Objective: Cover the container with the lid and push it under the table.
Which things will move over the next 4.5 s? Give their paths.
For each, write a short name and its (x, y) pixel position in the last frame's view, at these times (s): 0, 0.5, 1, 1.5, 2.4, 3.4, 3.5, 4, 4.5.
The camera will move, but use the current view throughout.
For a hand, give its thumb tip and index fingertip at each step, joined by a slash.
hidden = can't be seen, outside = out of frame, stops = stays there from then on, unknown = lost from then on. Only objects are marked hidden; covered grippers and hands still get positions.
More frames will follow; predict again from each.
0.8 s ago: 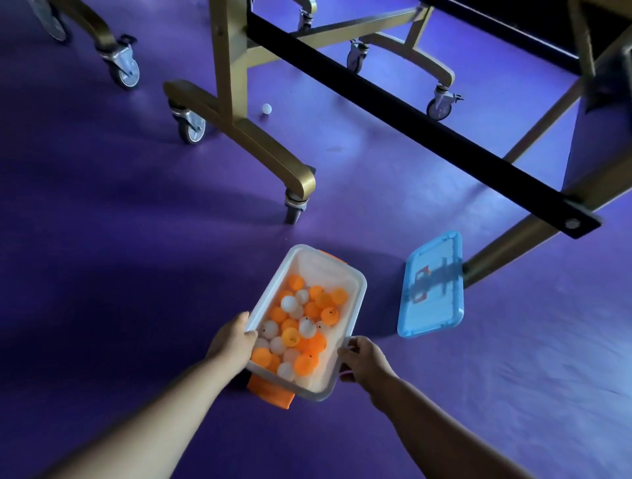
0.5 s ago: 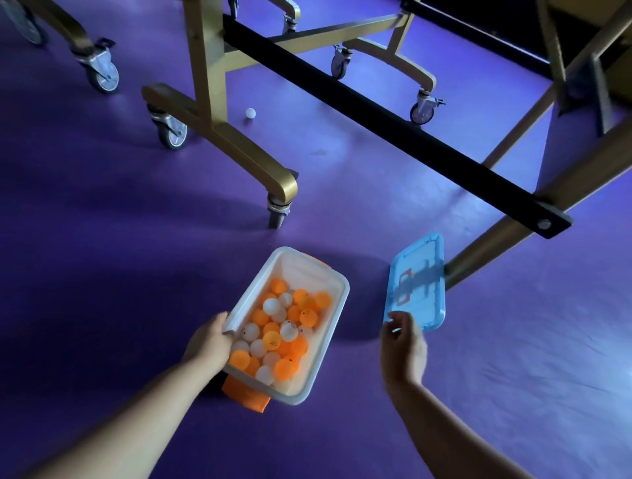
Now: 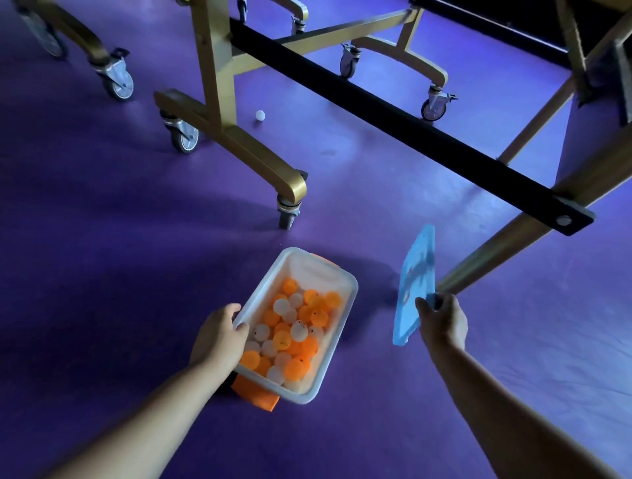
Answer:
clear plastic ball container with orange latches: (293, 326) (282, 336) (288, 339) (287, 338) (251, 325) (259, 322) (261, 326) (310, 300) (327, 254)
blue lid with orange handle: (416, 284) (313, 303) (298, 312) (290, 323) (249, 316) (257, 316) (260, 313) (312, 288) (332, 241)
left hand: (241, 317)/(235, 300) (240, 306)/(241, 314) (261, 342)/(244, 305) (234, 327)/(233, 297) (189, 331)/(177, 331) (193, 316)/(188, 329) (194, 317)/(191, 334) (276, 315)/(261, 321) (246, 277)/(230, 268)
right hand: (423, 300)/(432, 303) (256, 370)/(268, 351) (341, 333)/(346, 312) (315, 351)/(330, 322) (316, 333)/(317, 326) (325, 315)/(331, 312) (326, 321)/(345, 306) (326, 318)/(343, 314) (345, 266)/(356, 263)

